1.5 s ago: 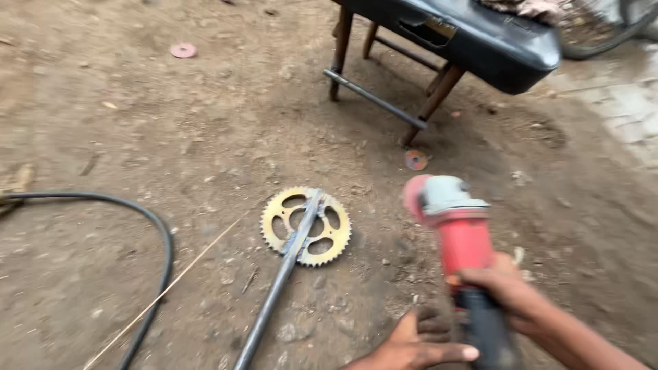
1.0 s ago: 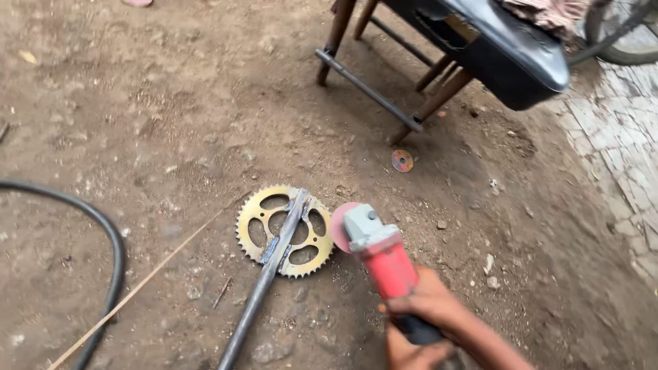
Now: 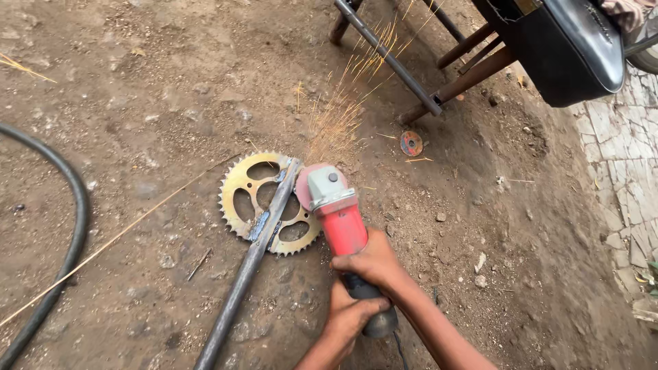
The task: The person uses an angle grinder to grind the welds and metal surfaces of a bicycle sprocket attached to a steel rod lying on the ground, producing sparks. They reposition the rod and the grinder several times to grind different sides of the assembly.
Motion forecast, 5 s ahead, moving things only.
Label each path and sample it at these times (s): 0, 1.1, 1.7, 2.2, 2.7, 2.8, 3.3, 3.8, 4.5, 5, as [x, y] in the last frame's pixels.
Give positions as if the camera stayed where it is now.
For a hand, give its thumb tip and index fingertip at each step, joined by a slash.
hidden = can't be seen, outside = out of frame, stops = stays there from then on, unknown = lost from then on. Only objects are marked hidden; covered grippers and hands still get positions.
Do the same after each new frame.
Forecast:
red angle grinder: [347, 238] [343, 231] [345, 230] [346, 226] [345, 230] [344, 229] [343, 224] [340, 227] [337, 239] [336, 229]
left hand: [386, 301]/[368, 269] [383, 292]/[368, 264] [385, 289]/[374, 266] [385, 281]/[375, 261] [388, 286]/[373, 262] [387, 286]/[373, 263] [384, 280]/[360, 249] [383, 284]/[369, 262] [386, 294]/[370, 273] [381, 283]/[366, 262]
right hand: [337, 263]/[346, 243] [334, 255]/[341, 247] [333, 251]/[343, 242] [332, 246]/[341, 237] [333, 246]/[335, 236] [332, 247]/[335, 237] [328, 241]/[330, 232] [325, 245]/[330, 238] [327, 261]/[335, 246] [318, 250]/[328, 239]

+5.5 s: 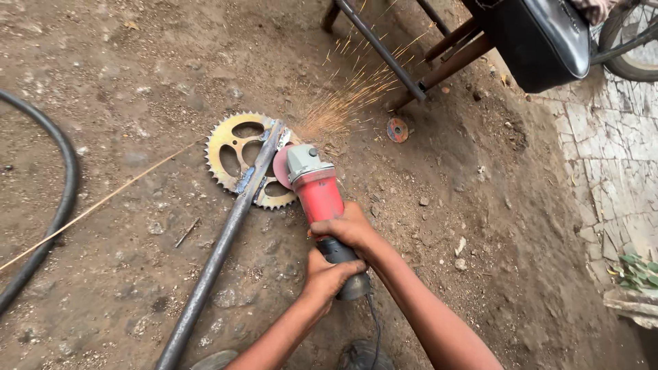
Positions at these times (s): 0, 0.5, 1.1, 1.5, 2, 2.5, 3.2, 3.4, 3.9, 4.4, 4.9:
red angle grinder: [322, 209] [325, 175] [334, 139] [340, 149] [324, 203] [342, 184] [338, 196] [345, 189] [314, 231] [339, 210] [329, 220]
left hand: [364, 261]/[350, 242] [370, 226]/[356, 209] [394, 149]/[384, 153] [405, 154]/[395, 158] [399, 228]/[386, 225] [395, 217]/[381, 210] [386, 244]/[371, 229] [391, 232]/[376, 217] [376, 266]/[352, 247] [392, 250]/[363, 229] [382, 265]/[354, 245]
right hand: [305, 226]/[312, 217] [305, 190]/[309, 182] [304, 158]/[327, 152] [320, 174]/[337, 168] [314, 229]/[319, 222] [317, 198]/[331, 195] [320, 214]/[331, 206] [324, 204]/[334, 201] [307, 260]/[307, 229] [327, 233]/[333, 217] [321, 245]/[325, 224]

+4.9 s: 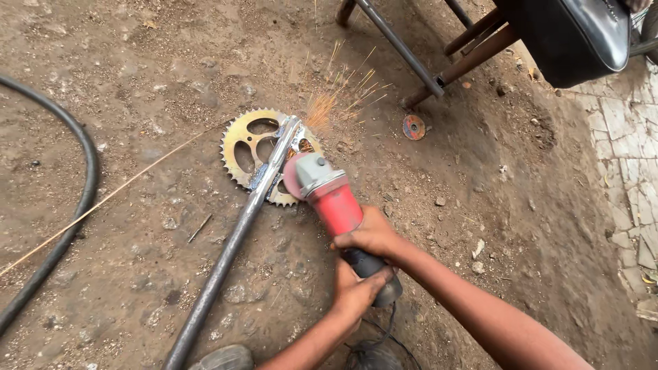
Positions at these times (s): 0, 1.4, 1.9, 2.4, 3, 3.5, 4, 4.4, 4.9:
red angle grinder: [340, 217] [321, 238] [320, 240] [320, 241] [318, 235] [315, 252] [319, 247] [325, 237] [321, 237]
left hand: [394, 265]/[366, 243] [188, 303]/[175, 306] [190, 312]/[181, 310] [192, 313]/[184, 312] [193, 313]/[184, 308] stops
right hand: [332, 242]/[337, 221] [312, 260]/[321, 245] [305, 261]/[318, 247] [305, 262]/[318, 248] [301, 258]/[317, 247] [299, 274]/[312, 252] [301, 272]/[314, 258] [306, 257]/[317, 247] [302, 259]/[319, 247]

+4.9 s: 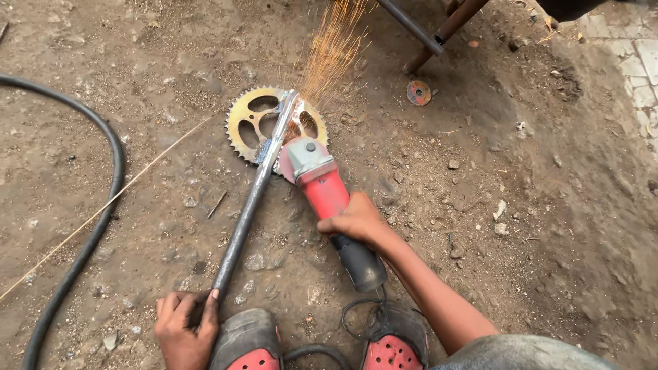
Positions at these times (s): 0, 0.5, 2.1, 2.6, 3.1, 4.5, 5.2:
red angle grinder: [332, 206] [330, 199] hidden [541, 202] [486, 210] [311, 218] [313, 221]
sprocket welded to steel rod: [259, 184] [258, 182] [350, 178] stops

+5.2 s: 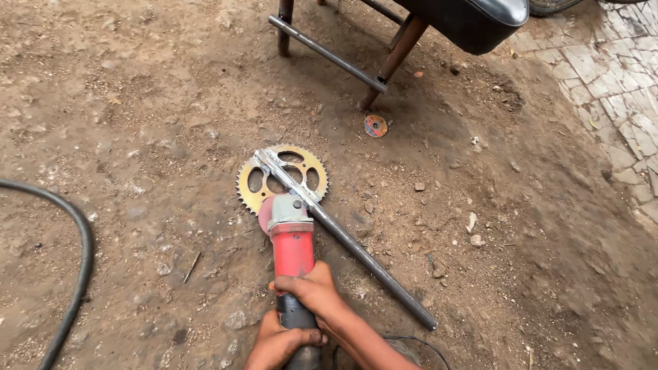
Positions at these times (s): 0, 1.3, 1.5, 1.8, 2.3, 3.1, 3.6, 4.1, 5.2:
red angle grinder: [294, 265] [583, 272] [584, 281] [541, 235] [325, 282] [303, 305] [298, 305] [290, 305] [287, 300]
sprocket welded to steel rod: [323, 218] [322, 219] [299, 223] [257, 222] stops
left hand: [317, 338]/[314, 320] [381, 287]/[370, 252] [380, 256]/[358, 232] [358, 252]/[330, 209] [375, 332]/[380, 311] [355, 363]/[348, 334] outside/[349, 342] [339, 369]/[338, 345] [334, 362]/[330, 340]
right hand: [275, 283]/[282, 281] [539, 298]/[550, 291] [533, 299]/[543, 293] [510, 257]/[518, 249] [321, 320]/[326, 301] [298, 340]/[306, 304] [293, 341]/[300, 317] [283, 339]/[293, 314] [276, 330]/[284, 314]

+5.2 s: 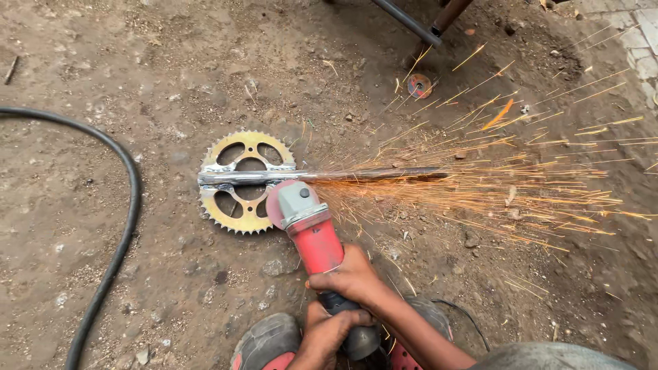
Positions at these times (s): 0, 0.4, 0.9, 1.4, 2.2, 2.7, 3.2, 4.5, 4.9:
red angle grinder: [321, 255] [332, 257] [306, 251] [309, 249] [330, 252] [318, 258] stops
right hand: [310, 282]/[318, 268] [321, 283]/[329, 270] [297, 280]/[307, 271] [299, 277]/[308, 266] [314, 275]/[325, 268] [304, 284]/[318, 273] [294, 284]/[307, 264] [299, 281]/[311, 273] [300, 281]/[316, 269]

